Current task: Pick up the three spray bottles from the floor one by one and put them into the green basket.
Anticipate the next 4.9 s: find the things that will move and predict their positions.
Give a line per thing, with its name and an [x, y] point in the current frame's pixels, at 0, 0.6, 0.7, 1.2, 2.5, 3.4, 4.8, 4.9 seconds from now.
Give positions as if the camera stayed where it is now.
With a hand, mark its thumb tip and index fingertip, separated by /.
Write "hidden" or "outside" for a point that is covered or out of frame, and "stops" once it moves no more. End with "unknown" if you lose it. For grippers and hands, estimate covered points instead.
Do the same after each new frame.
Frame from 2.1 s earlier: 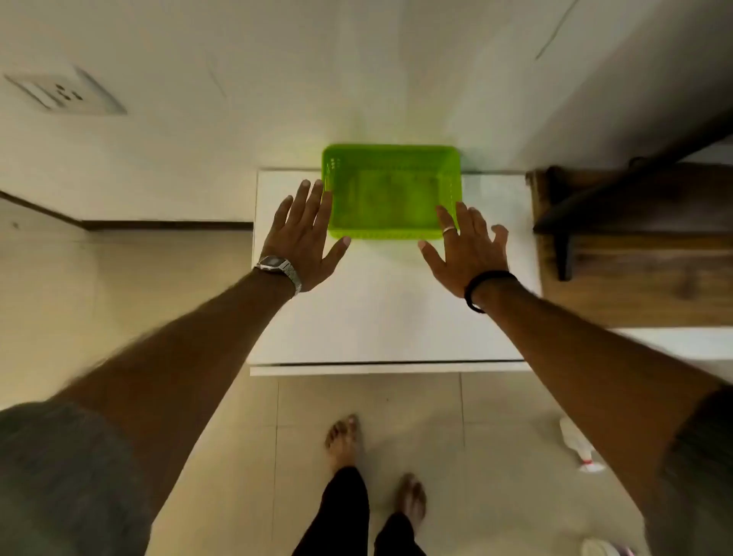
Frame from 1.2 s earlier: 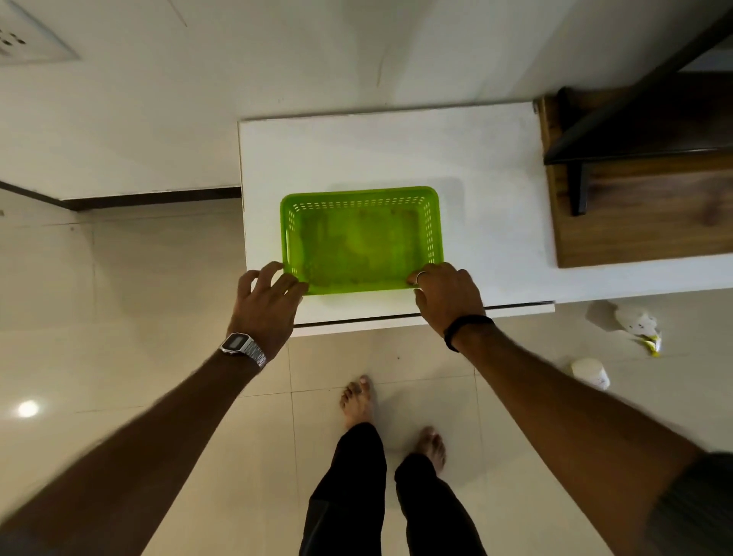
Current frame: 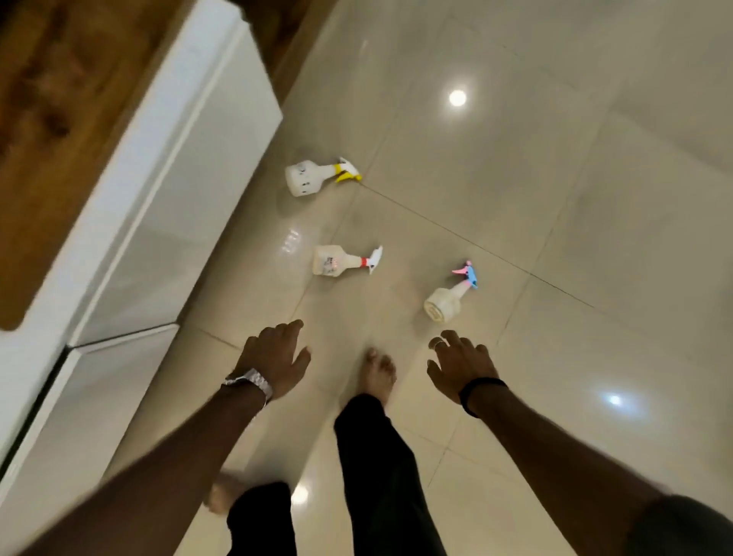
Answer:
spray bottle with blue and pink trigger: [449, 297] [449, 297] [449, 297] [462, 296] outside outside hidden hidden
left hand: [314, 343]/[307, 319] [423, 319]/[417, 302] [416, 328]/[410, 311] [424, 305]/[416, 297] outside outside [126, 470]/[136, 438] [197, 406]/[194, 379]
right hand: [434, 360]/[437, 344] [450, 295]/[465, 309] [447, 291]/[457, 309] [452, 292]/[457, 306] outside outside [322, 388]/[324, 351] [357, 341]/[360, 312]

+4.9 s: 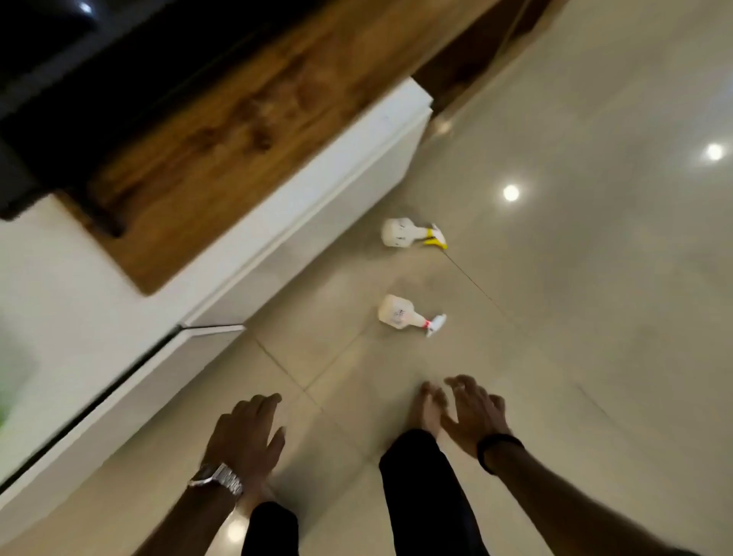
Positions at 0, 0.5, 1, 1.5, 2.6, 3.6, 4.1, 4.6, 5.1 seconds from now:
spray bottle with white trigger and red collar: [405, 314] [405, 314] [411, 321] [503, 301] [14, 416] outside outside stops
left hand: [286, 423]/[282, 393] [436, 331]/[438, 307] [406, 336]/[410, 304] [502, 326]/[492, 285] [51, 515]/[61, 483] outside outside [234, 485]/[241, 479] [414, 271]/[406, 264]
right hand: [440, 409]/[445, 380] [470, 360]/[480, 345] [445, 350]/[449, 347] [505, 298]/[498, 305] outside/[8, 377] outside [102, 469]/[105, 450] [385, 362]/[384, 363] [444, 278]/[439, 283]

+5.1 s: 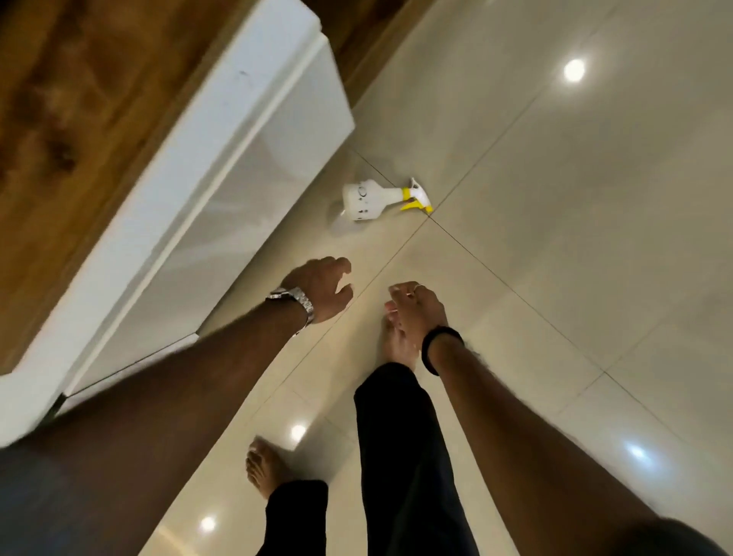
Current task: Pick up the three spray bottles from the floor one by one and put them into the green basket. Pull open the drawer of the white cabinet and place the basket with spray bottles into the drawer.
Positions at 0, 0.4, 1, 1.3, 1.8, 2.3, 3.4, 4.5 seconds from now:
spray bottle with yellow trigger: [377, 198] [380, 197] [389, 282] [386, 315] [303, 398] outside outside outside
left hand: [352, 283]/[347, 269] [363, 225]/[359, 182] [393, 309]/[368, 296] [381, 354]/[356, 326] [143, 478]/[164, 455] outside outside outside
right hand: [394, 289]/[389, 294] [403, 284]/[397, 288] [385, 264]/[398, 282] [373, 294]/[389, 302] [244, 427]/[280, 401] outside outside [54, 515]/[47, 465]

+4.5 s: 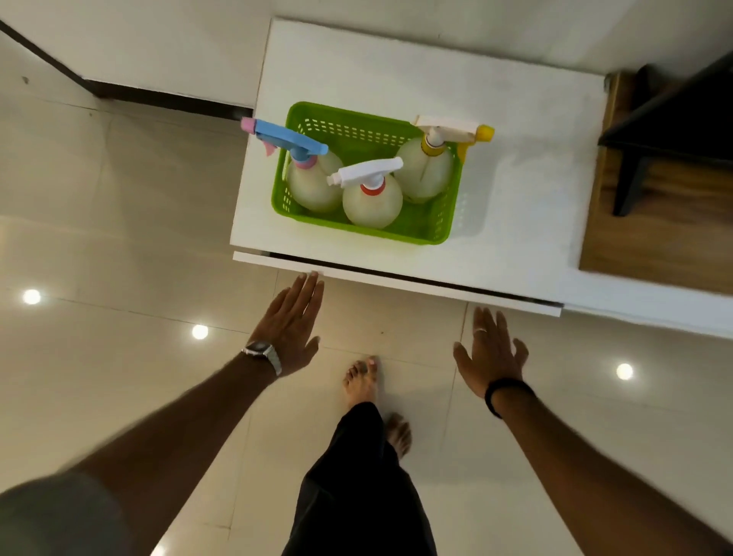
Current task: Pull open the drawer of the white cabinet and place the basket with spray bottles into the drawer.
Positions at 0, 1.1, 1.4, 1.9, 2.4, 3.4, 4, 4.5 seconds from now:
green plastic basket: [366, 172] [366, 172] [366, 172] [366, 172] [366, 172] [371, 235] [342, 355] [347, 355]
spray bottle with blue and pink trigger: [309, 174] [309, 174] [309, 174] [309, 174] [309, 174] [306, 235] [292, 361] [305, 359]
spray bottle with white trigger and red collar: [372, 196] [372, 196] [372, 196] [372, 196] [372, 196] [369, 265] [342, 376] [348, 371]
spray bottle with yellow trigger: [427, 161] [427, 161] [427, 161] [427, 161] [427, 161] [427, 234] [384, 347] [383, 344]
white cabinet drawer: [395, 283] [390, 335] [380, 377] [370, 423] [363, 433] stops
left hand: [319, 337]/[316, 281] [338, 369]/[325, 330] [327, 396]/[317, 372] [307, 452]/[305, 422] [255, 254]/[262, 257] [260, 254]/[270, 255] [263, 378]/[263, 374] [286, 380]/[285, 377]
right hand: [461, 343]/[482, 310] [436, 383]/[453, 350] [430, 416]/[442, 388] [407, 461]/[421, 436] [446, 286]/[439, 283] [433, 305]/[427, 291] [395, 401]/[397, 383] [388, 387]/[395, 377]

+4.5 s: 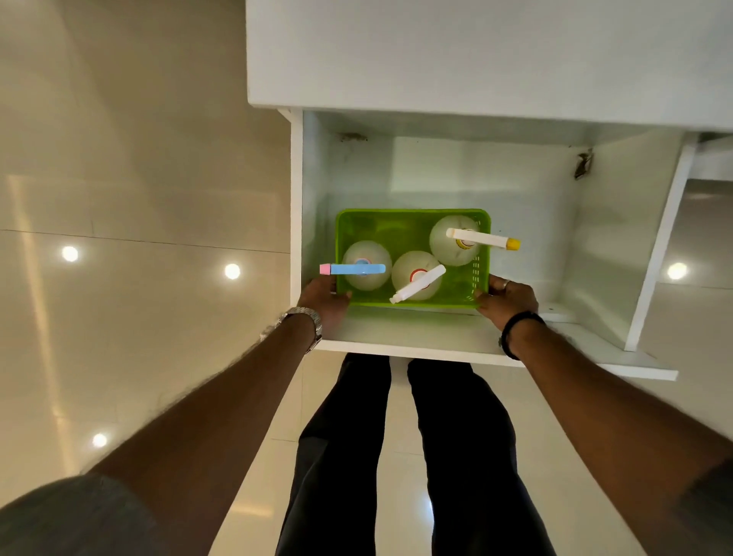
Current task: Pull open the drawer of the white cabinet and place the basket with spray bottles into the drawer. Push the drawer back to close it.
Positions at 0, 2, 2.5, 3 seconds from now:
green plastic basket: [412, 259] [395, 224] [395, 224] hidden
spray bottle with blue and pink trigger: [365, 266] [350, 229] [350, 229] hidden
spray bottle with white trigger and red collar: [417, 276] [399, 243] [399, 243] hidden
spray bottle with yellow trigger: [459, 240] [442, 208] [442, 208] hidden
white cabinet drawer: [458, 342] [471, 302] [489, 208] [491, 130]
right hand: [468, 291]/[474, 280] [574, 269]/[556, 289] [613, 160]/[574, 191] [670, 69]/[603, 114]

